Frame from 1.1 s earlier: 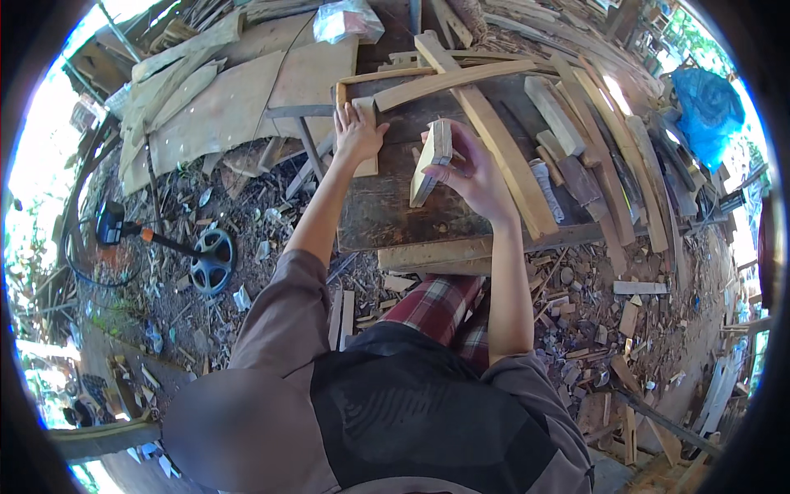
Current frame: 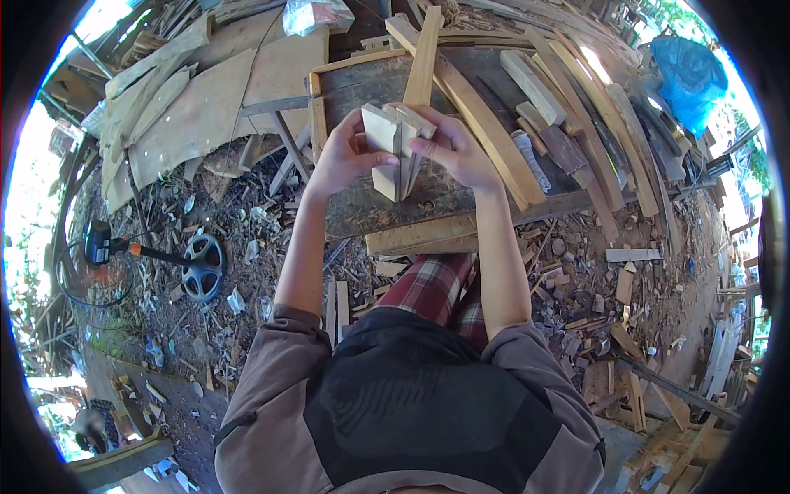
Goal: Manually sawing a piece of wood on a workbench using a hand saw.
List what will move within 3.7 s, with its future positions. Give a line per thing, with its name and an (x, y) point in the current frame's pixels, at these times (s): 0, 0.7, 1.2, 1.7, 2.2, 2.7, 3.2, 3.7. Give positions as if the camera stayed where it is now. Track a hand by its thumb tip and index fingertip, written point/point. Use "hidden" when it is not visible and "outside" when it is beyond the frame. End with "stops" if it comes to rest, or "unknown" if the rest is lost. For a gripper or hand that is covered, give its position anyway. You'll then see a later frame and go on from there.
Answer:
short tan wooden board: (383, 151) (366, 188) (359, 187) (351, 185) (353, 180) (351, 186) stops
short light brown wooden board: (405, 151) (387, 179) (384, 185) (381, 185) (383, 182) (383, 185) stops
short pale wooden board: (417, 138) (418, 169) (413, 181) (408, 192) stops
long flat wooden slat: (423, 59) (423, 59) (423, 59) (423, 59) (423, 59) (409, 79) (402, 81) (402, 81)
left hand: (396, 159)/(384, 114) (377, 160)/(362, 153) (371, 159)/(349, 151) (370, 155)/(342, 138) (402, 187)/(380, 144) unknown
right hand: (406, 143)/(396, 106) (395, 122)/(414, 105) (413, 194)/(423, 167) (403, 194)/(425, 166) (411, 136)/(419, 137) (394, 135)/(406, 127) (411, 178)/(419, 153) (412, 219)/(422, 168)

